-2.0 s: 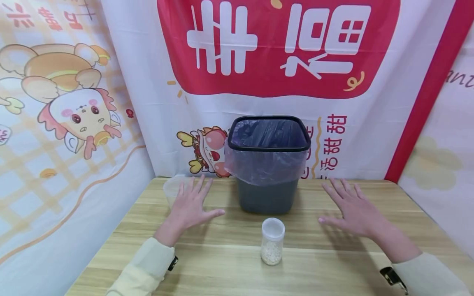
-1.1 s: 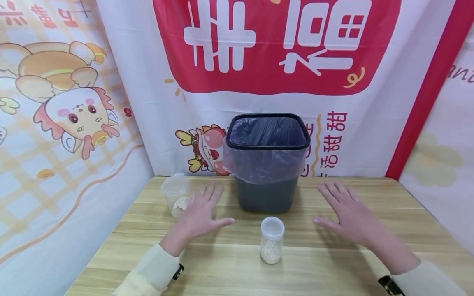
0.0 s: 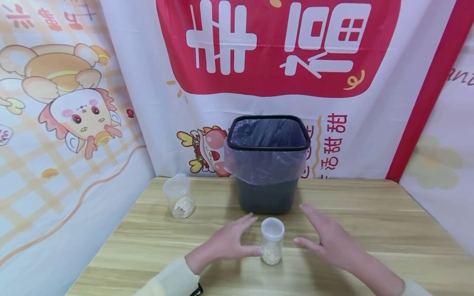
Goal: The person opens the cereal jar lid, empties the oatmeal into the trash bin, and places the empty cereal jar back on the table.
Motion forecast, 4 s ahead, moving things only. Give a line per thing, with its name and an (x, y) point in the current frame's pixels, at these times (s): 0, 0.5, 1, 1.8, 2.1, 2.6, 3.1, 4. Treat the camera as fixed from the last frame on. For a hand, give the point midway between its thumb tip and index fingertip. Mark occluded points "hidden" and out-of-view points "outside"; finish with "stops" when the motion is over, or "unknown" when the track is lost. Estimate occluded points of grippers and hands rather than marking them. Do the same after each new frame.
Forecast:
translucent round jar lid: (273, 228) (273, 228) (272, 228) (278, 226) (282, 224) (286, 222) stops
left hand: (256, 232) (269, 246) (272, 248) (273, 248) (273, 245) stops
right hand: (294, 221) (281, 229) (271, 231) (272, 224) (273, 221) (276, 218) stops

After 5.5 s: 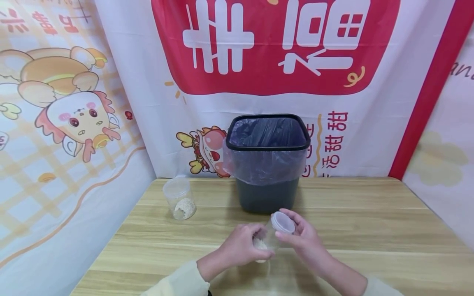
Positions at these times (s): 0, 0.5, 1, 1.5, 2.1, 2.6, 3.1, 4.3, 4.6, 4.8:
right hand: (273, 221) (273, 223) (271, 229) (273, 222) (272, 224) (272, 231) (271, 223) stops

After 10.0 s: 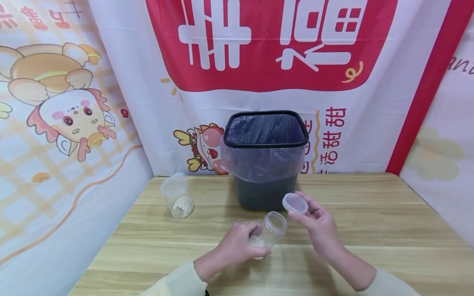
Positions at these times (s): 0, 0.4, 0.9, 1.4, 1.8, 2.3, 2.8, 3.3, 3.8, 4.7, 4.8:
translucent round jar lid: (295, 204) (306, 196) (314, 191) (319, 191) (325, 193) (328, 198) (326, 205) (322, 208) (321, 210) stops
right hand: (289, 202) (299, 195) (307, 189) (312, 189) (318, 191) (324, 202) (326, 211) (322, 211) (319, 214) (314, 209) (312, 209)

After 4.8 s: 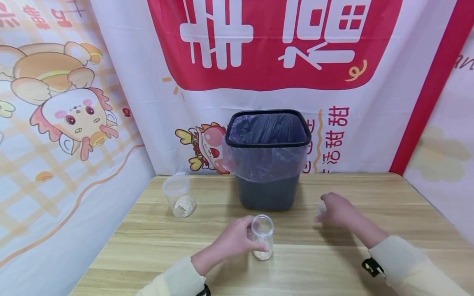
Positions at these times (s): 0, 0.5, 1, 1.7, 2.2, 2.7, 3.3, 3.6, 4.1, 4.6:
clear plastic cereal jar: (262, 238) (263, 237) (262, 237) (267, 236) (271, 233) (274, 232) (274, 231) (276, 228) (283, 224) (288, 221)
left hand: (261, 237) (261, 233) (262, 232) (261, 229) (263, 226) (263, 225) (264, 224) (263, 220) (256, 205) (246, 167)
right hand: (315, 209) (304, 221) (294, 228) (276, 235) (269, 234) (268, 233) (268, 232) (270, 231) (278, 227) (283, 226)

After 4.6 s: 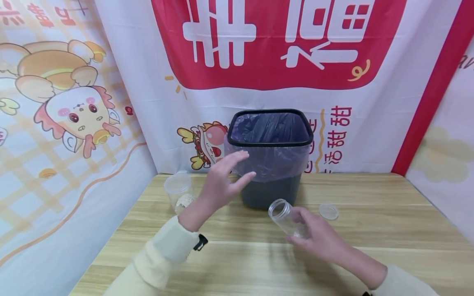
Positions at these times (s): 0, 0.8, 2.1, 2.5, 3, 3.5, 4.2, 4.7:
clear plastic cereal jar: (290, 220) (293, 218) (319, 177) (318, 149) (307, 120) (303, 110) (295, 113) (291, 117)
left hand: (248, 166) (246, 140) unknown
right hand: (284, 225) (288, 222) (310, 183) (311, 157) (306, 126) (301, 115) (295, 112) (293, 115)

